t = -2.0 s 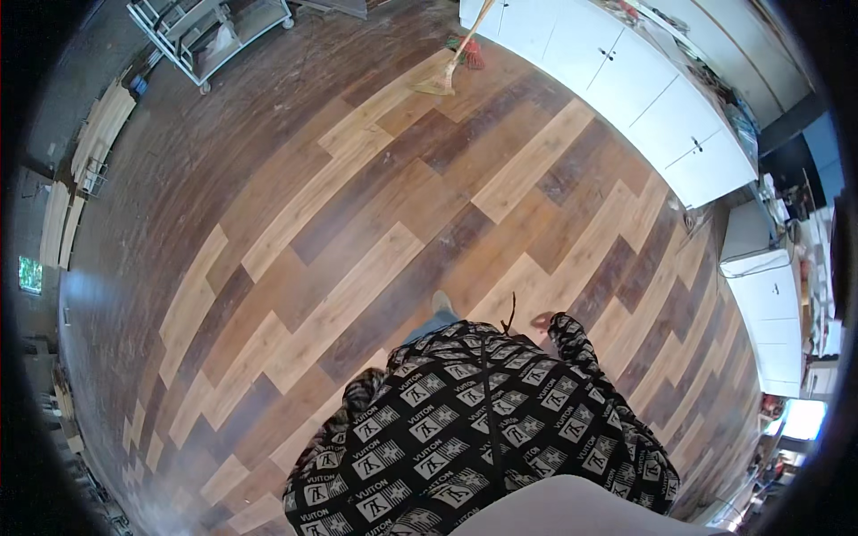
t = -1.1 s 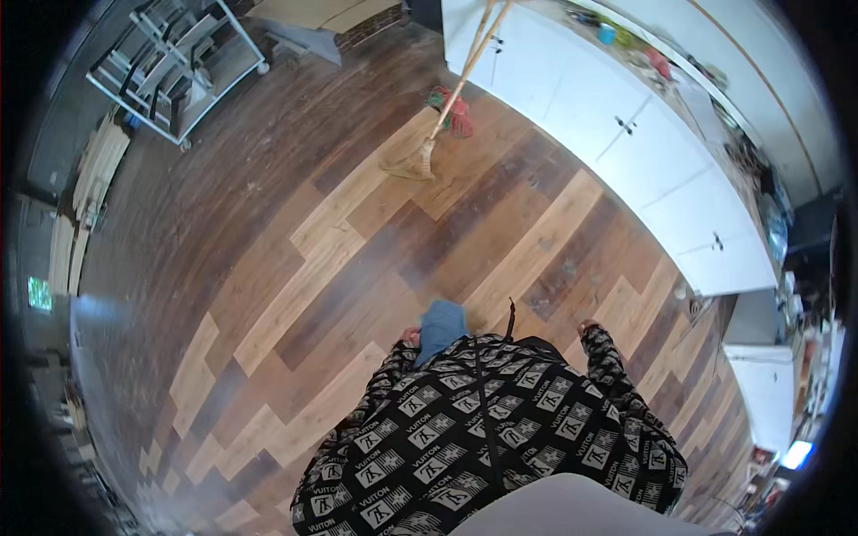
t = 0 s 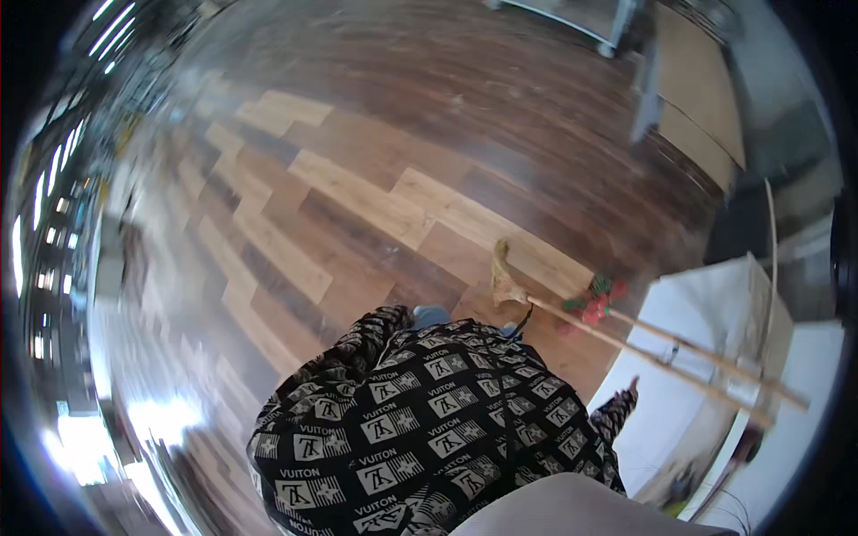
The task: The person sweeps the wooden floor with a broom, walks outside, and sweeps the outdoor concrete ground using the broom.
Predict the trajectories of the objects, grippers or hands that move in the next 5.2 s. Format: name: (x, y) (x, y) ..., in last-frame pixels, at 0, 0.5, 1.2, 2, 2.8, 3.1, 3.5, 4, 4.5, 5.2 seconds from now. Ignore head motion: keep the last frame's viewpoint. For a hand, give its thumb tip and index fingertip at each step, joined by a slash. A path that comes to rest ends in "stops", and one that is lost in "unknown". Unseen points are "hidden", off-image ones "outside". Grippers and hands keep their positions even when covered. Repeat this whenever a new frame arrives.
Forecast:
straw broom with bamboo handle: (610, 340) (607, 361) (609, 351) (740, 199) (611, 114) (551, 102) (528, 119) (485, 114) (443, 168) (491, 186)
right hand: (589, 353)/(582, 352) (631, 333)/(626, 332) (687, 316)/(685, 314) (715, 202)/(717, 209) (601, 75)/(600, 85) (602, 49)/(597, 46) (601, 81)/(599, 86) (527, 75)/(526, 81) (483, 147)/(463, 118) (571, 105)/(552, 106)

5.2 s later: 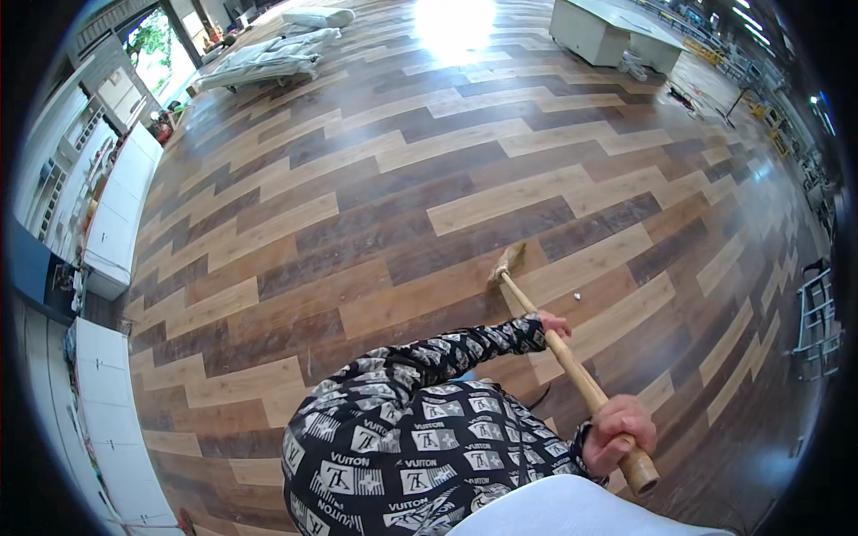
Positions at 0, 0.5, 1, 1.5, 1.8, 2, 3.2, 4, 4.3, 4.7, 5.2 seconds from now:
straw broom with bamboo handle: (550, 336) (498, 283) (481, 270) (438, 255) (456, 257) (481, 253) (473, 204) (469, 196) (480, 193) (486, 181) (481, 178)
left hand: (565, 338)/(571, 333) (506, 292)/(511, 291) (489, 282)/(491, 282) (455, 260)/(456, 259) (467, 259)/(468, 259) (488, 253)/(490, 252) (484, 203)/(475, 204) (480, 202)/(473, 196) (488, 193)/(481, 187) (490, 182)/(486, 179) (487, 186)/(483, 180)
right hand: (622, 445)/(624, 423) (510, 397)/(503, 373) (462, 366)/(462, 362) (416, 345)/(424, 348) (457, 348)/(460, 349) (504, 335)/(505, 335) (504, 278)/(506, 274) (493, 266)/(491, 263) (515, 260)/(514, 258) (529, 224)/(526, 223) (518, 234)/(515, 232)

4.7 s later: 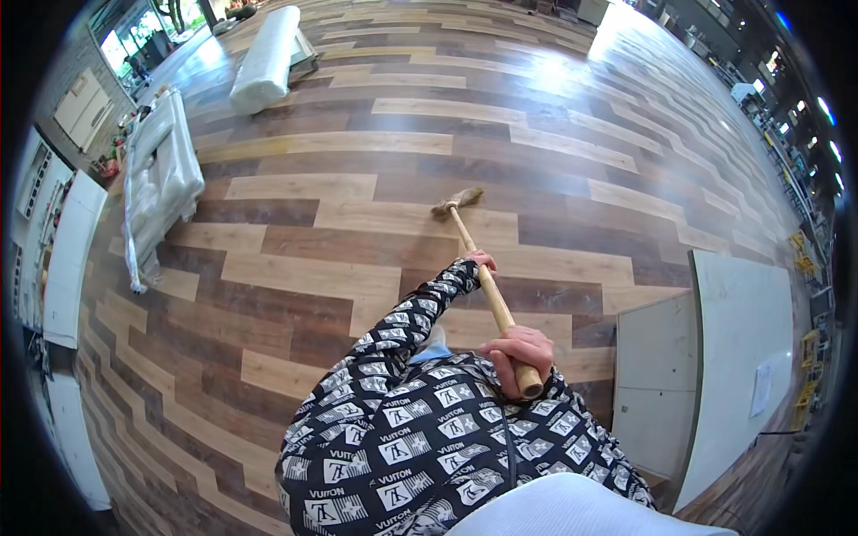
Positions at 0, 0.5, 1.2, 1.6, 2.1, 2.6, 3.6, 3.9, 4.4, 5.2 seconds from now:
straw broom with bamboo handle: (484, 275) (481, 269) (501, 245) (502, 215) (500, 194) (521, 198) (498, 179) (524, 186) (523, 182) (564, 195)
left hand: (493, 271)/(490, 267) (488, 274)/(488, 265) (528, 270)/(533, 267) (514, 251)/(516, 252) (502, 223)/(505, 228) (526, 228)/(528, 233) (493, 211)/(495, 216) (521, 217)/(523, 221) (514, 215)/(517, 219) (566, 238)/(569, 239)
right hand: (490, 351)/(487, 349) (474, 355)/(471, 352) (509, 299)/(503, 297) (476, 258)/(473, 254) (454, 225)/(456, 223) (492, 229)/(490, 225) (437, 211)/(440, 209) (481, 212)/(482, 209) (469, 206)/(473, 204) (544, 242)/(552, 229)

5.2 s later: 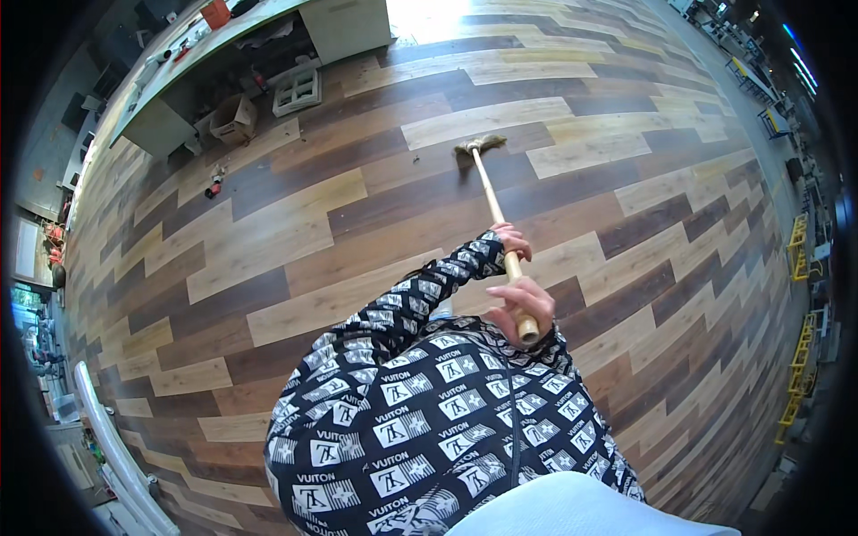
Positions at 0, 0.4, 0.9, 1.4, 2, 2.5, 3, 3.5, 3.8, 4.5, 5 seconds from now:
straw broom with bamboo handle: (501, 228) (497, 220) (482, 210) (489, 218) (488, 202) (483, 197) (512, 188) (514, 190) (504, 191) (484, 191) (516, 188)
left hand: (520, 260)/(525, 260) (516, 255)/(521, 256) (494, 242)/(499, 245) (504, 249)/(509, 252) (504, 231)/(507, 234) (508, 222)/(511, 224) (536, 215)/(539, 217) (532, 221)/(535, 225) (526, 220)/(528, 221) (507, 222)/(510, 224) (541, 224)/(540, 226)
right hand: (495, 307)/(497, 292) (505, 304)/(502, 306) (463, 297)/(462, 297) (486, 296)/(483, 296) (472, 279)/(473, 279) (500, 269)/(497, 269) (519, 274)/(518, 274) (502, 281)/(504, 279) (506, 272)/(506, 273) (485, 272)/(485, 272) (513, 274)/(514, 274)

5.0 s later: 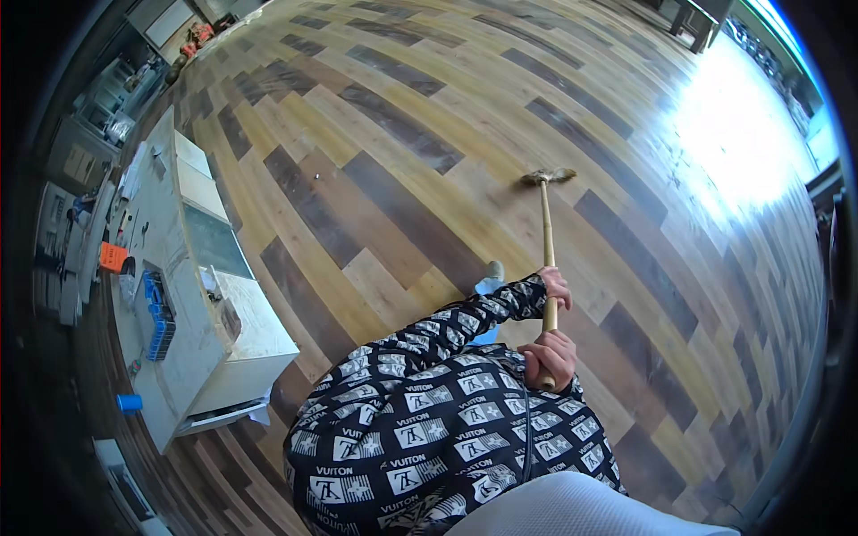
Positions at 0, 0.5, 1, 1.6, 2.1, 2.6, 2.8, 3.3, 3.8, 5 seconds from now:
straw broom with bamboo handle: (550, 265) (537, 268) (524, 184) (511, 156) (505, 156) (506, 92) (492, 121) (501, 102) (488, 91) (506, 139)
left hand: (564, 305)/(562, 306) (559, 304)/(558, 304) (536, 225)/(534, 228) (520, 192)/(524, 195) (512, 201)/(517, 202) (506, 131)/(511, 131) (495, 154)/(501, 154) (506, 136)/(512, 135) (472, 121)/(477, 112) (499, 138)/(498, 142)
right hand: (526, 348)/(527, 348) (542, 345)/(538, 345) (515, 245)/(518, 244) (516, 203)/(519, 204) (506, 211)/(510, 212) (509, 109)/(510, 109) (496, 152)/(498, 152) (521, 123)/(519, 124) (518, 99)/(515, 102) (580, 280)/(581, 289)

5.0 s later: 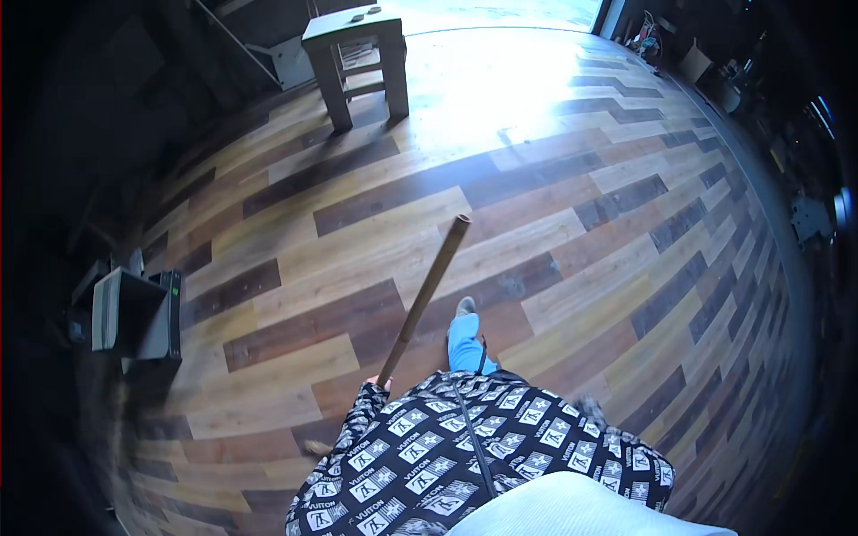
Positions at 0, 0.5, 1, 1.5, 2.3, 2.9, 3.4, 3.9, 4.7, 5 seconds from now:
straw broom with bamboo handle: (390, 366) (360, 354) (352, 363) (365, 371) (342, 386) (396, 351) (338, 374) (389, 341) (400, 222) (442, 177)
left hand: (387, 377)/(388, 375) (370, 359)/(372, 356) (365, 365)/(370, 362) (381, 374)/(384, 372) (357, 384)/(362, 381) (402, 362)/(406, 359) (352, 379)/(356, 376) (394, 353)/(399, 351) (410, 231)/(414, 230) (454, 181)/(454, 183)
right hand: (556, 383)/(561, 381) (546, 335)/(550, 332) (533, 345)/(536, 345) (558, 389)/(560, 391) (549, 373)/(551, 372) (536, 311)/(540, 309) (524, 356)/(526, 354) (541, 374)/(543, 374) (515, 238)/(516, 237) (493, 197)/(490, 199)

